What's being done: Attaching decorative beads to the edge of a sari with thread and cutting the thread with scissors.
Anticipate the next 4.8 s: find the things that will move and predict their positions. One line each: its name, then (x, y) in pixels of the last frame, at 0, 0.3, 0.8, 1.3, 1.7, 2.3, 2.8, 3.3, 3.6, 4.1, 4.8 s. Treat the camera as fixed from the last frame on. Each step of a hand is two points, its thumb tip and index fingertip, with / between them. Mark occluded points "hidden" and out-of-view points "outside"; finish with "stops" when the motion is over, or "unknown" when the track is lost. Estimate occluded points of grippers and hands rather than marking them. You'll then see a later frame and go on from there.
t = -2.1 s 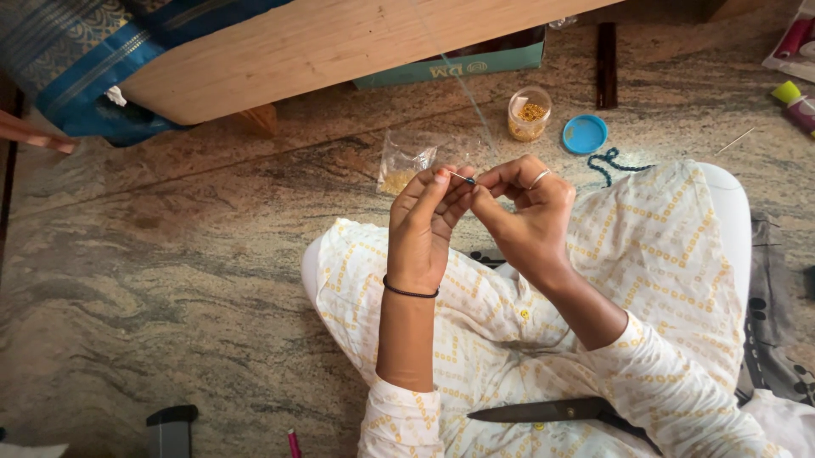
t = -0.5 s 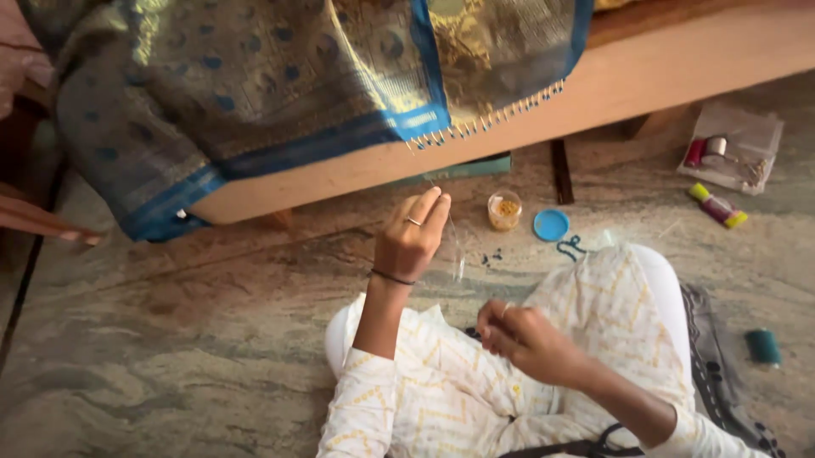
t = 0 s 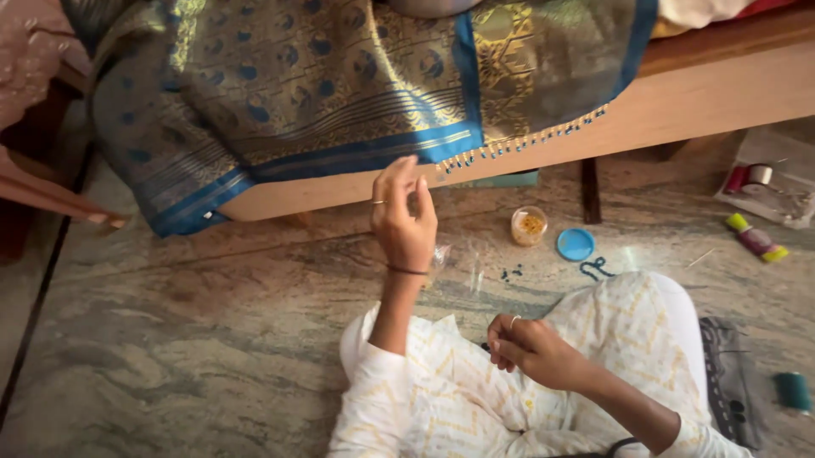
needle with blue thread: (490, 338) (480, 339) (479, 327) (461, 194) (457, 180) (457, 178) (456, 177) (454, 179) (455, 176) stops
left hand: (421, 175)/(413, 157) (440, 178)/(444, 170) (436, 181)/(439, 180) (447, 186)/(447, 175) stops
right hand: (498, 344)/(496, 348) (484, 334)/(483, 341) (485, 326)/(483, 331) (468, 210)/(466, 204) (461, 192)/(461, 188) (460, 183)/(461, 180) (458, 184)/(459, 181) (458, 190)/(459, 185) (458, 183)/(457, 179) (457, 180)/(458, 177) (462, 176)/(463, 171)

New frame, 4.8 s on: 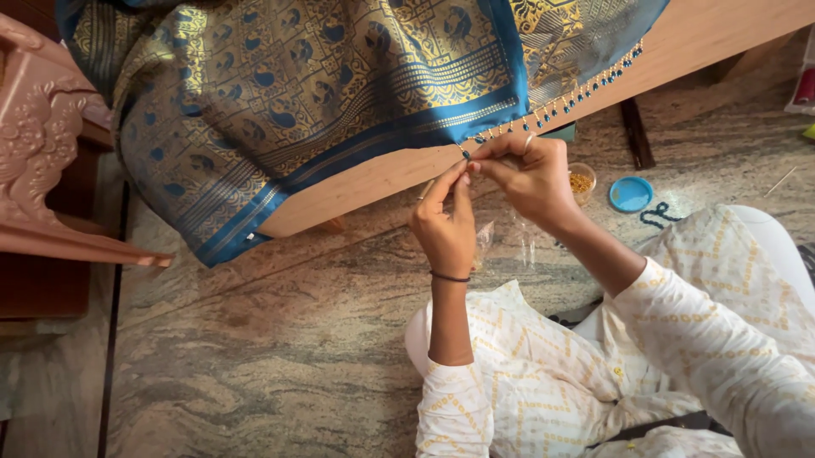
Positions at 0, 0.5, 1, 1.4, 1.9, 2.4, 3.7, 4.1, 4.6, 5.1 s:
blue and gold sari: (360, 80) (360, 75) (371, 67) (361, 79) (362, 75) (366, 73) (358, 86) (354, 74) (353, 75) (383, 64)
needle with blue thread: (469, 160) (472, 151) (474, 131) (559, 64) outside outside hidden (610, 47) (581, 87) (481, 124)
left hand: (463, 177)/(461, 161) (462, 147)/(467, 147) (468, 143)/(466, 141) (455, 152)/(452, 153) (470, 157)/(460, 141) (473, 151)/(475, 151) (456, 148)/(464, 146) (475, 145)/(463, 135) (437, 139)/(438, 133) (436, 139)/(441, 139)
right hand: (478, 163)/(478, 158) (475, 151)/(489, 150) (477, 134)/(479, 126) outside outside outside unknown

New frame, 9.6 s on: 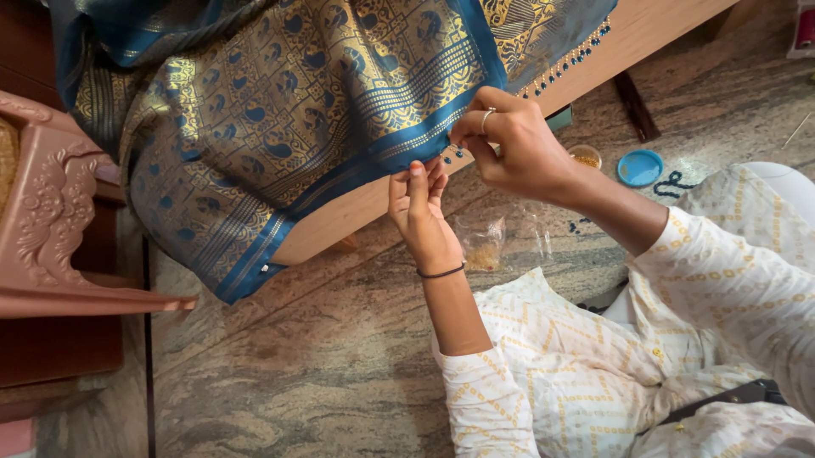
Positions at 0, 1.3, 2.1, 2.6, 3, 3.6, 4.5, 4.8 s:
blue and gold sari: (348, 98) (345, 96) (332, 94) (326, 95) stops
needle with blue thread: (456, 144) (453, 149) (449, 141) (445, 143) (443, 146) (432, 151) (436, 150) (442, 150)
right hand: (470, 138)/(457, 136) (461, 143)/(455, 141) (458, 137)/(453, 134) (455, 139)/(449, 139) (453, 139)/(446, 140) (455, 148)/(436, 143) (461, 146)/(443, 143) (461, 148)/(452, 148)

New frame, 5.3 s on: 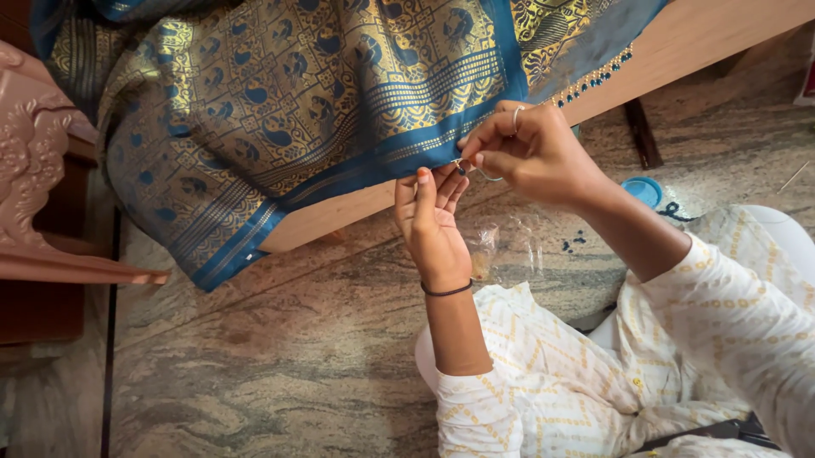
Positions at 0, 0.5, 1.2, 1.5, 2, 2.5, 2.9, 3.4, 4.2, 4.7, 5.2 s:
blue and gold sari: (354, 92) (356, 91) (355, 91) (353, 91) (355, 89) (355, 89) (357, 92) (357, 96) (361, 85) (362, 78) (365, 67)
needle with blue thread: (466, 159) (462, 160) (469, 157) (464, 159) (465, 156) (464, 158) (459, 161) (458, 159) (413, 255) (458, 331) (466, 362)
right hand: (476, 158)/(469, 156) (473, 157)/(465, 153) (486, 154)/(476, 150) (479, 157)/(468, 151) (476, 153)/(469, 150) (478, 155)/(471, 151) (473, 160)/(470, 152) (468, 159)/(473, 137) (440, 290)/(411, 268) (481, 364)/(464, 353) (478, 372)/(476, 367)

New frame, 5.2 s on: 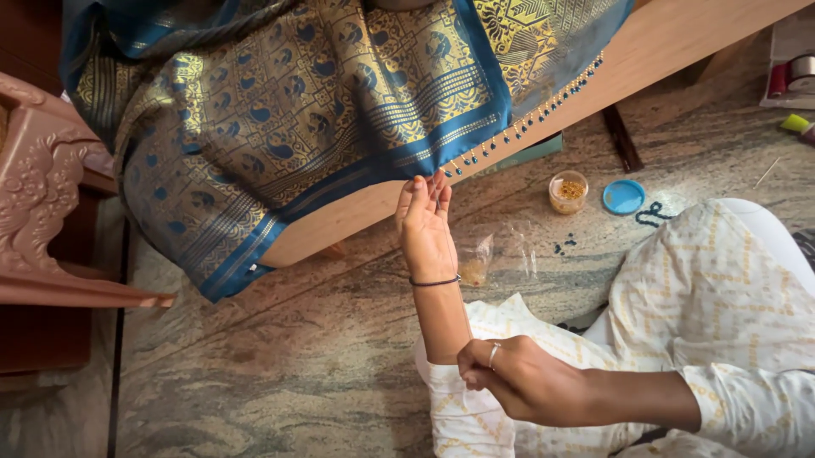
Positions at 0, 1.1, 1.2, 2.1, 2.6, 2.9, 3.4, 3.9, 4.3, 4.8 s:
blue and gold sari: (350, 102) (306, 157) stops
needle with blue thread: (461, 369) (494, 357) (507, 379) (561, 289) (578, 287) (579, 287) (579, 283) (581, 278) (567, 291) (564, 296)
left hand: (415, 185)/(422, 182) (416, 199)/(444, 185) (468, 215)/(483, 210) (617, 242)/(586, 215) (598, 221)/(592, 222) (595, 220)/(590, 220) (589, 221)/(586, 225) (605, 223)/(605, 224) (579, 222)/(574, 219) (544, 203)/(542, 204)
right hand: (474, 377)/(471, 373) (513, 359)/(500, 354) (531, 377)/(511, 376) (587, 304)/(574, 292) (600, 293)/(586, 285) (601, 295)/(586, 284) (605, 293)/(590, 281) (600, 286)/(588, 276) (591, 300)/(579, 289) (586, 304)/(570, 294)

